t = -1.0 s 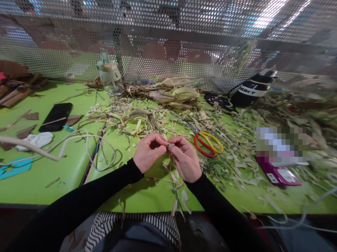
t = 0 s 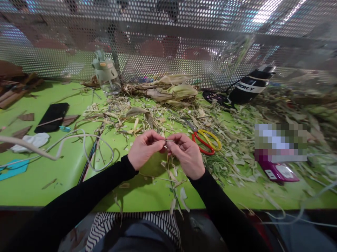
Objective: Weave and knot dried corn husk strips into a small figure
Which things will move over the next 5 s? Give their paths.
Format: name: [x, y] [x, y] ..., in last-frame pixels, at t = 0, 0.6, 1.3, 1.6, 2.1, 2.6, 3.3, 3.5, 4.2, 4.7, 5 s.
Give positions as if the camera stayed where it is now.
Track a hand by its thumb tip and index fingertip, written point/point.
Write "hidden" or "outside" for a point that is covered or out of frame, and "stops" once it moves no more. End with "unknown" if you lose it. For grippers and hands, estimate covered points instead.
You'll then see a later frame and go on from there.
small knotted corn husk figure: [135, 127] [135, 127] [135, 127] [135, 127] [135, 127] [135, 127] [135, 127] [135, 128] [158, 140] stops
thin corn husk tying strand: [167, 141] [167, 143] [164, 141] [165, 139] [158, 137] [152, 150] [158, 143] [159, 142] [164, 139] [162, 141] [161, 144]
left hand: [165, 142]/[161, 142] [165, 145]/[165, 145] [163, 143]/[162, 144] [161, 137]/[159, 135] [148, 140]/[145, 144] [155, 148]/[150, 152] [129, 129]/[131, 130] [128, 132]/[132, 128] [160, 146]/[159, 139] [160, 143]/[156, 143] [159, 147]/[156, 144]
right hand: [167, 142]/[168, 141] [170, 142]/[170, 142] [165, 142]/[164, 142] [169, 137]/[168, 140] [168, 136]/[167, 138] [154, 150]/[153, 151] [160, 144]/[160, 146] [160, 142]/[160, 145] [167, 140]/[164, 140] [164, 142]/[162, 142] [162, 145]/[160, 145]

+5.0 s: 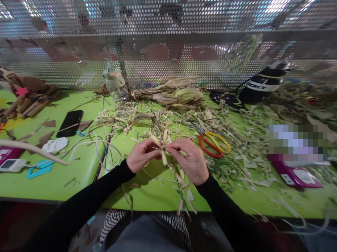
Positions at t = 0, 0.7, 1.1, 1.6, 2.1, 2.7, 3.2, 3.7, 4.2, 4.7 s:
small knotted corn husk figure: [163, 146] [162, 148] [163, 148] [162, 155] [160, 151] [158, 152] [159, 159] [158, 155] [159, 160] [169, 143]
thin corn husk tying strand: [166, 148] hidden hidden hidden [165, 152] [163, 155] [162, 157] [163, 159] [159, 150] [156, 142]
left hand: [164, 151]/[162, 148] [166, 152]/[160, 149] [167, 151]/[161, 151] [167, 156]/[161, 158] [169, 161]/[162, 151] [167, 161]/[160, 153] [164, 158]/[158, 156] [163, 163]/[158, 159] [162, 165]/[160, 163] [151, 140]/[151, 138]
right hand: [167, 148]/[166, 149] [169, 152]/[165, 153] [167, 151]/[167, 155] [165, 156]/[164, 153] [164, 151]/[166, 152] [161, 153]/[163, 155] [163, 155]/[165, 157] [164, 157]/[164, 153] [165, 162]/[166, 168] [174, 144]/[176, 151]

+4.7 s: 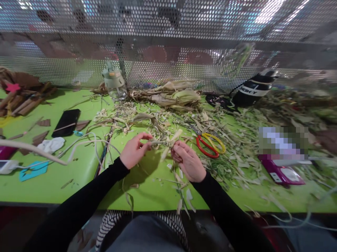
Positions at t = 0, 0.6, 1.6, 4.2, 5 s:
small knotted corn husk figure: [170, 143] [168, 142] [165, 144] [171, 149] [176, 152]
left hand: [152, 141]/[151, 138] [171, 145]/[169, 141] [168, 141]/[168, 145] [170, 154]/[167, 163] [170, 155]/[166, 163]
right hand: [174, 144]/[177, 151] [173, 143]/[173, 148] [176, 145]/[173, 143] [177, 143]/[171, 146] [184, 143]/[174, 144]

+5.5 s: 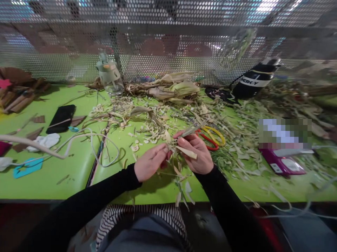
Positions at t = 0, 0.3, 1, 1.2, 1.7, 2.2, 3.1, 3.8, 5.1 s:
small knotted corn husk figure: [173, 144] [171, 143] [164, 137] [152, 125] [130, 116] [134, 121] [140, 123] [147, 121] [182, 104]
thin corn husk tying strand: hidden hidden hidden [179, 131] [205, 156] [203, 134] [258, 108] [258, 90] [236, 123]
left hand: [169, 148]/[166, 158] [166, 147]/[165, 154] [159, 138]/[158, 146] [147, 126]/[147, 133] [132, 123]/[128, 127] [136, 129]/[132, 133] [142, 133]/[139, 138] [147, 129]/[146, 136] [177, 109]/[177, 115]
right hand: [180, 139]/[177, 137] [177, 139]/[172, 137] [172, 135]/[170, 134] [190, 132]/[188, 130] [211, 164]/[215, 159] [214, 142]/[209, 134] [268, 105]/[259, 114] [269, 86]/[266, 91] [248, 126]/[245, 124]

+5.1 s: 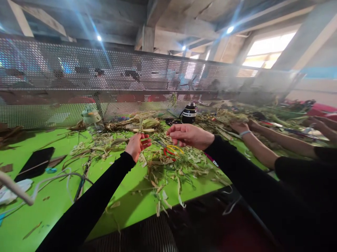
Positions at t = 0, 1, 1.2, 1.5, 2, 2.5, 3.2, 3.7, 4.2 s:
small knotted corn husk figure: [143, 131] [152, 136] [149, 135] [154, 141] [164, 163] [161, 164] [155, 146] [157, 157] [176, 174]
thin corn husk tying strand: [165, 135] [155, 150] [153, 152] [157, 152] [162, 153] [169, 154] hidden hidden [168, 156]
left hand: [141, 134]/[141, 137] [152, 137]/[152, 143] [150, 139]/[151, 143] [155, 148]/[154, 152] [160, 167]/[159, 173] [155, 164]/[151, 173] [154, 144]/[151, 154] [154, 159]/[153, 163] [172, 174]/[166, 184]
right hand: [168, 135]/[169, 135] [155, 148]/[153, 145] [155, 149]/[155, 154] [159, 149]/[159, 152] [161, 155]/[165, 156] [171, 151]/[176, 157] [160, 153]/[157, 158] [160, 162]/[158, 165] [173, 147]/[177, 154]

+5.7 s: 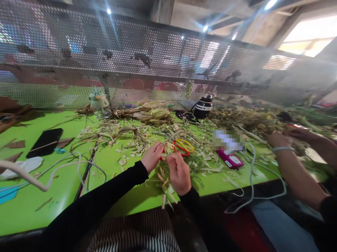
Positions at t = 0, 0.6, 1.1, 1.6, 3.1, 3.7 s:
small knotted corn husk figure: [166, 147] [152, 129] [153, 132] [157, 135] [155, 146] [155, 147]
left hand: [162, 143]/[163, 151] [150, 131]/[150, 138] [149, 133]/[152, 139] [153, 139]/[153, 142] [158, 148]/[157, 143] [157, 149]/[157, 145]
right hand: [170, 154]/[169, 160] [174, 145]/[174, 136] [158, 142]/[155, 142] [161, 147]/[160, 155] [159, 148]/[155, 147] [159, 149]/[155, 148]

